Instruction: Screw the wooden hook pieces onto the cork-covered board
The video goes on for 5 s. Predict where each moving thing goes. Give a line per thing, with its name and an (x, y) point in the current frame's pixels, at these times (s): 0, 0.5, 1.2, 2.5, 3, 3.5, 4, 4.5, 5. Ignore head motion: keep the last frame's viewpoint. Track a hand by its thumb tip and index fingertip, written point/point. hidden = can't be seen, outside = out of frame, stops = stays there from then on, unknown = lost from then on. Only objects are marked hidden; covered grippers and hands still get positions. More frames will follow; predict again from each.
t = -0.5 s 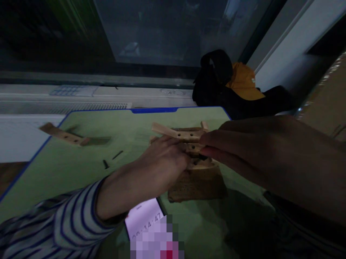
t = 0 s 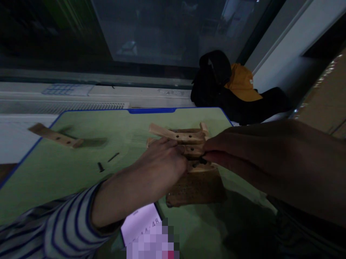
left hand: (189, 166)/(185, 174) (204, 163)/(200, 161) (206, 164)/(213, 165) unknown
right hand: (224, 155)/(208, 154) (214, 164)/(196, 147) (229, 172)/(193, 154) (213, 166)/(194, 147) (206, 163)/(200, 149) (210, 166)/(204, 151) (216, 167)/(214, 157) (216, 170)/(218, 162) (216, 172)/(223, 163)

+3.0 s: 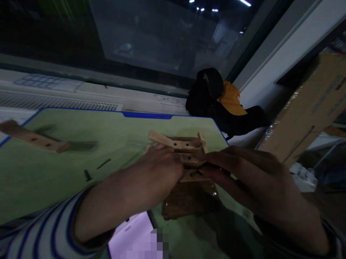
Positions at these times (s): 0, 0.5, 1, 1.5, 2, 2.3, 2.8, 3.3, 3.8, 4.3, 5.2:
small black screwdriver: (204, 169) (208, 170) (209, 170) (210, 172) (212, 173) (212, 173) (211, 174) (212, 171) (211, 170) (212, 170) (210, 173)
right hand: (208, 174)/(203, 160) (210, 177)/(209, 163) (217, 178)/(219, 169) (216, 181)/(223, 174) (216, 183)/(227, 176) (212, 182)/(224, 176) (210, 186)/(221, 174) (215, 182)/(225, 173) (214, 182)/(224, 171) (214, 180)/(222, 169) (211, 182)/(218, 175)

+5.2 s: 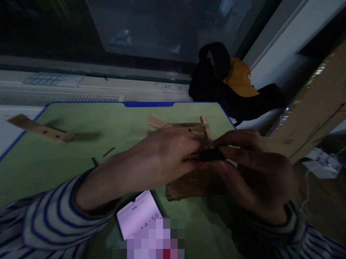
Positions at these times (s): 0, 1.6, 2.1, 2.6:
small black screwdriver: (211, 155) (213, 153) (215, 150) (214, 147)
dark metal screw: hidden (196, 159) (197, 160) (195, 152)
right hand: (214, 165)/(219, 154) (214, 162)/(226, 146) (237, 156)/(220, 139) (247, 153)/(222, 151)

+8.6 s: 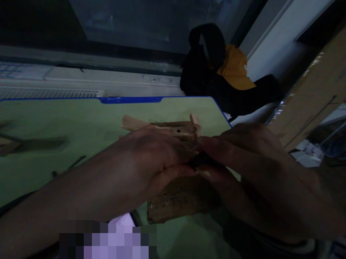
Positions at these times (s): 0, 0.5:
left hand: (197, 169)/(206, 170) (196, 166)/(207, 163)
right hand: (203, 167)/(193, 144) (214, 178)/(198, 158)

